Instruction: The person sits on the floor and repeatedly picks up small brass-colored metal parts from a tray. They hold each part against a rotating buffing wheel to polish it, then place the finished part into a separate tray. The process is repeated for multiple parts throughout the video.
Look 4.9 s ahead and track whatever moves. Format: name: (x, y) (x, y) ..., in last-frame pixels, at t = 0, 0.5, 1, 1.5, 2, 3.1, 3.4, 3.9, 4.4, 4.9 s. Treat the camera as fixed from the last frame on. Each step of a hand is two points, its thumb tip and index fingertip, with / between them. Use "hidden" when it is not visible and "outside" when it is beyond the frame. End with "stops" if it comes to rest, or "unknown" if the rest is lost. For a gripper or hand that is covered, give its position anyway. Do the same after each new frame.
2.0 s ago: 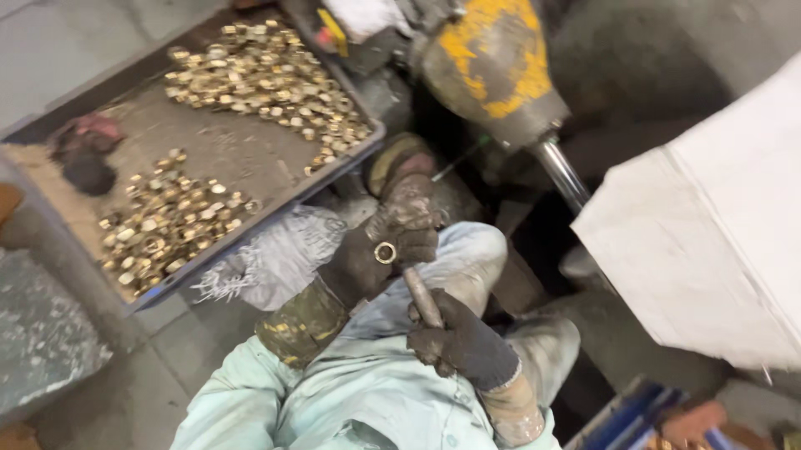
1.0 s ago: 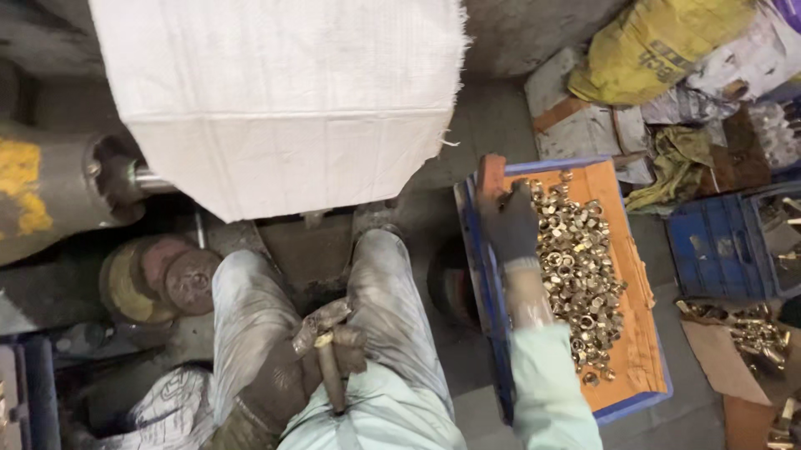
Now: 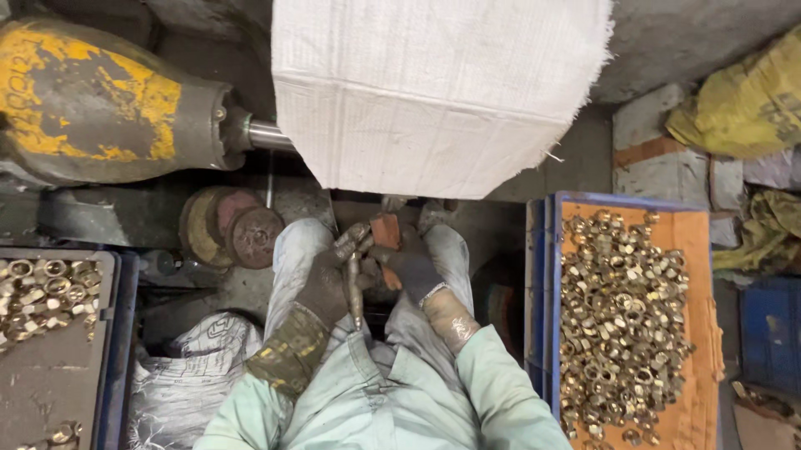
tapered holding rod: (354, 292) (376, 293) (385, 280) (394, 293) (390, 247) (391, 232) (393, 237) (396, 231) stops
red-brown polishing compound bar: (388, 247) (499, 227) (569, 201) stops
brass hex nut: (354, 256) (381, 262) (378, 245) (392, 262) hidden hidden hidden hidden hidden hidden
left hand: (353, 244)/(362, 232) (372, 241)/(393, 226) (373, 233)/(397, 212) (382, 244)/(409, 238) (375, 214)/(388, 216) (378, 213)/(387, 225) (375, 211)/(386, 219) (379, 211)/(393, 220) (382, 209)/(389, 223) (378, 203)/(392, 212)
right hand: (374, 252)/(381, 230) (487, 226)/(515, 210) (488, 242)/(495, 223) (381, 308)/(375, 304) (384, 247)/(378, 243) (384, 233)/(388, 236) (382, 234)/(376, 224) (400, 225)/(387, 229) (395, 229)/(387, 225) (392, 227)/(385, 231)

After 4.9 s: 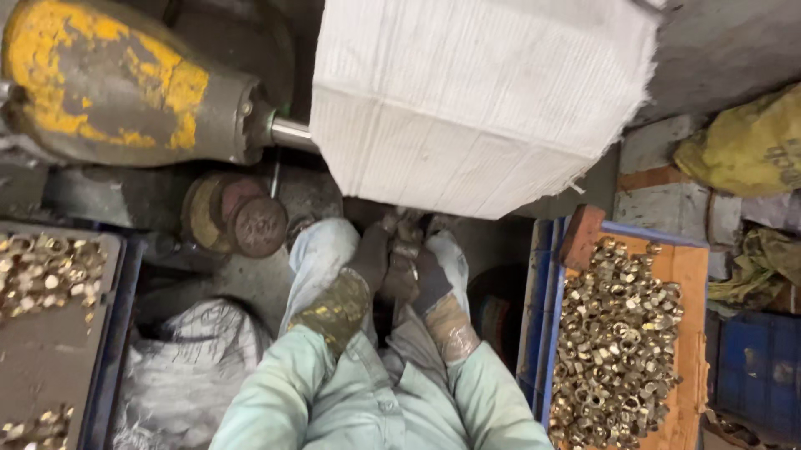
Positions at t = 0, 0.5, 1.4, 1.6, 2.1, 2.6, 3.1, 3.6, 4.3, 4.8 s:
tapered holding rod: (408, 245) (405, 247) (408, 242) (409, 245) (411, 243) (333, 342) (266, 361) (303, 323) (315, 329) (326, 316)
brass hex nut: hidden hidden hidden hidden hidden (306, 321) (39, 402) hidden hidden hidden
left hand: (392, 216)/(406, 227) (391, 220)/(404, 234) (391, 224)/(400, 240) (392, 224)/(404, 236) (394, 223)/(411, 234) (301, 299)/(316, 277) (74, 389)/(52, 382) (21, 409)/(17, 406) (92, 280)/(89, 276) (130, 261)/(94, 271)
right hand: (403, 241)/(396, 244) (401, 250)/(392, 246) (403, 241)/(405, 249) (409, 245)/(400, 247) (405, 242)/(408, 242) (342, 375)/(312, 335) (265, 389)/(264, 375) (305, 342)/(299, 332) (310, 349)/(297, 328) (320, 336)/(315, 323)

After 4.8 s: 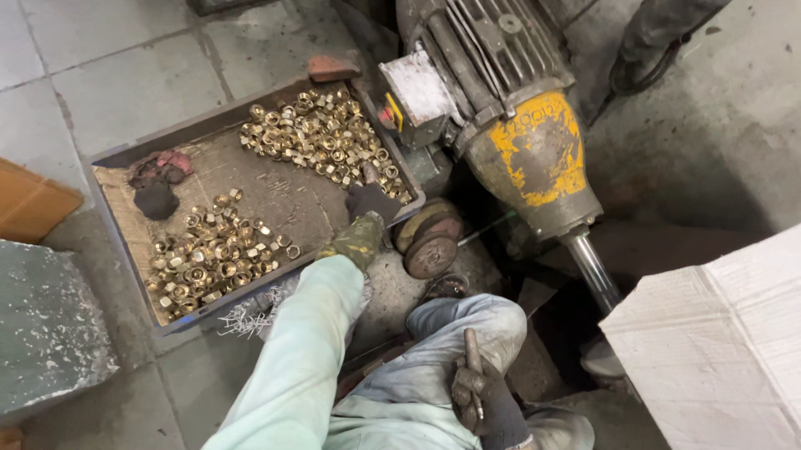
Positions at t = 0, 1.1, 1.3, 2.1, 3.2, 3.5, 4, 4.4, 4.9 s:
tapered holding rod: (474, 363) (470, 358) (469, 360) (479, 331) outside outside outside outside outside
handful of brass nuts: (368, 179) (337, 183) (345, 194) (448, 285) (516, 392) (516, 425) (525, 410) (508, 410) (519, 416)
brass hex nut: hidden hidden hidden (452, 310) outside (559, 447) (562, 435) (564, 425) (543, 430)
left hand: (395, 202)/(370, 185) (356, 185)/(355, 185) (349, 194)/(347, 184) (440, 256)/(468, 251) (537, 401)/(544, 382) (539, 406)/(551, 421) (530, 393)/(547, 396) (531, 398)/(547, 392) (541, 393)/(556, 394)
right hand: (461, 371)/(457, 357) (457, 365)/(452, 343) (455, 368)/(454, 342) (455, 329)/(472, 318) outside outside/(568, 436) outside/(559, 438) outside outside/(560, 427)

